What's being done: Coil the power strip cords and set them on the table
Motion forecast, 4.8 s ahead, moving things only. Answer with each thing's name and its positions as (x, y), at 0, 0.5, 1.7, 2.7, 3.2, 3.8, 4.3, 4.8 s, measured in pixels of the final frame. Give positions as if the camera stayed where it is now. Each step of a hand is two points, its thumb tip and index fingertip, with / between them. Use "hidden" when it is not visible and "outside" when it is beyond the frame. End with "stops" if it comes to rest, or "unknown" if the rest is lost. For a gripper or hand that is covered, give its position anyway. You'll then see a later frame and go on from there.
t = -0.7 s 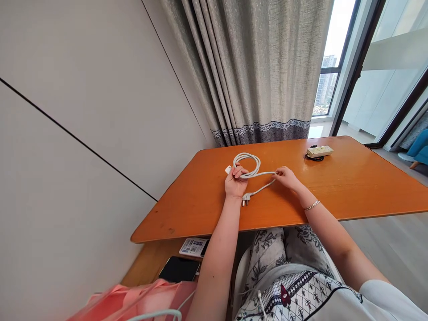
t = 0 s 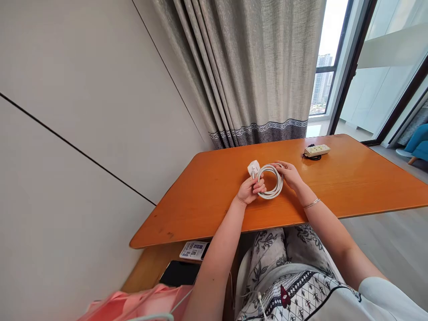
white power strip with white cord: (254, 169) (268, 175) (255, 173) (258, 167) (272, 166) (278, 164) (267, 170) (265, 173)
left hand: (261, 176)/(262, 177) (269, 184)/(270, 186) (258, 178)/(261, 177) (258, 169)/(263, 178) (271, 182)/(269, 192) (265, 173)/(266, 180) (250, 166)/(251, 174) (252, 171)/(250, 173)
right hand: (274, 168)/(273, 163) (278, 162)/(273, 161) (272, 165)/(273, 173) (271, 169)/(266, 170) (276, 160)/(272, 165) (278, 166)/(280, 156) (276, 166)/(272, 165) (269, 170)/(260, 173)

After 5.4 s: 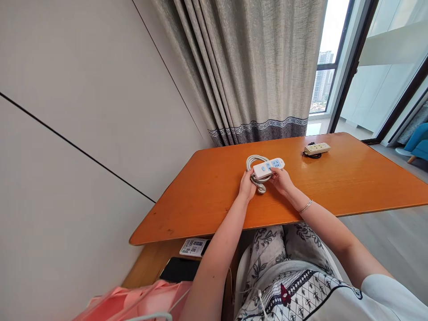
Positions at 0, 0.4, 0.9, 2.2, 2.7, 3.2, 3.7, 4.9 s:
white power strip with white cord: (268, 168) (272, 166) (265, 176) (263, 175) (297, 171) (325, 165) (329, 167) (328, 167)
left hand: (254, 168)/(254, 167) (256, 169)/(257, 168) (261, 168)/(260, 176) (263, 170)/(260, 174) (268, 178)/(266, 176) (269, 183)/(268, 181) (271, 185)/(270, 182) (271, 186)/(271, 184)
right hand: (270, 168)/(271, 164) (274, 164)/(275, 160) (266, 175)/(263, 169) (264, 175)/(264, 170) (297, 168)/(299, 173) (325, 161)/(331, 168) (329, 164)/(335, 170) (328, 164)/(333, 160)

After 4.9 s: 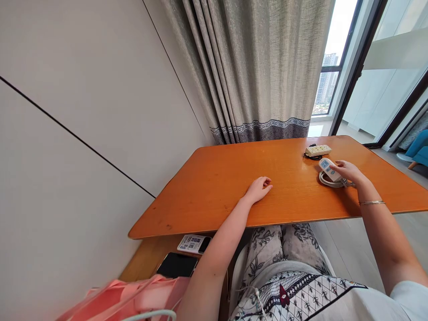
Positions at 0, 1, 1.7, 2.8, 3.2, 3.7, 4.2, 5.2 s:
right hand: (329, 166)/(334, 163) (335, 166)/(332, 168) (336, 164)/(331, 163) (272, 188)/(272, 177) stops

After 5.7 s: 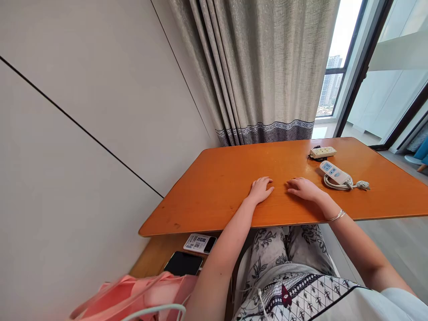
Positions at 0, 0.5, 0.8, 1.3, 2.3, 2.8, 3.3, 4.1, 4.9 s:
white power strip with white cord: (335, 173) (334, 172) (333, 171) (299, 167) (323, 155) (351, 170) (354, 171) (343, 165) (382, 171)
left hand: (273, 187)/(273, 182) (273, 187)/(273, 182) (272, 187)/(273, 182) (278, 193)/(278, 177) (244, 167)/(248, 169) (218, 171)/(214, 171) (227, 172)/(228, 173) (264, 172)/(264, 168) (208, 174)/(211, 171)
right hand: (288, 189)/(286, 183) (331, 178)/(337, 172) (330, 181)/(339, 178) (296, 176)/(299, 173) (317, 157)/(316, 157) (351, 159)/(340, 166) (356, 164)/(345, 165) (344, 162)/(339, 166) (366, 165)/(369, 167)

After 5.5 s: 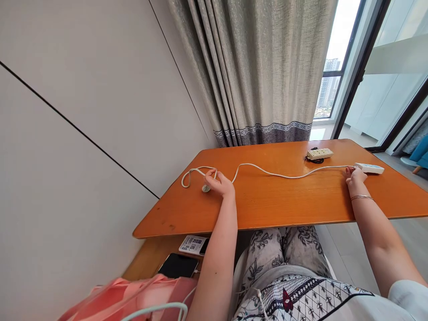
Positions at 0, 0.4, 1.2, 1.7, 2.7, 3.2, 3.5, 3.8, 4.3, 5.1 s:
white power strip with white cord: (369, 169) (353, 159) stops
cream power strip with black cord: (320, 153) (320, 153) (321, 151) (282, 141) (260, 146) (311, 141) (338, 154) (362, 157) (380, 165) (371, 167)
left hand: (216, 172)/(214, 172) (249, 173)/(249, 171) (258, 178)/(260, 177) (262, 178)/(262, 175) (274, 181)/(282, 197) (244, 165)/(252, 168) (244, 159)/(246, 154) (218, 144)/(222, 143) (199, 138)/(202, 140) (233, 167)/(235, 166)

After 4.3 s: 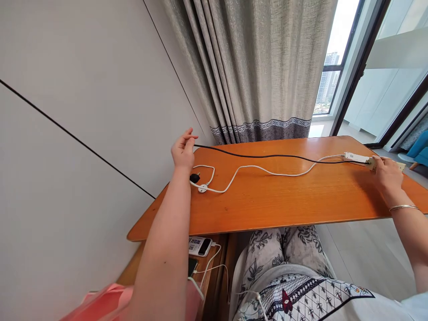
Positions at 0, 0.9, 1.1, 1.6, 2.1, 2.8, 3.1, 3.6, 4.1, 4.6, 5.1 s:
white power strip with white cord: (357, 158) (357, 158) (357, 158) (361, 156) (367, 165) (310, 179) (311, 179) (279, 179) (281, 171) stops
cream power strip with black cord: (387, 165) (373, 166) (374, 167) (375, 167) (367, 171) (314, 186) (312, 186) (282, 192) (288, 187) stops
left hand: (193, 136)/(197, 139) (231, 166)/(233, 165) (253, 176)/(253, 163) (254, 170)/(255, 169) (261, 161)/(257, 163) unknown
right hand: (370, 167)/(367, 158) (332, 165)/(328, 156) (288, 172)/(283, 162) (266, 168)/(267, 172) (282, 87)/(284, 101) (241, 46)/(246, 62) (289, 49)/(293, 55) (326, 145)/(327, 141) (313, 165)/(312, 168) (317, 173)/(303, 165) (307, 182)/(299, 187)

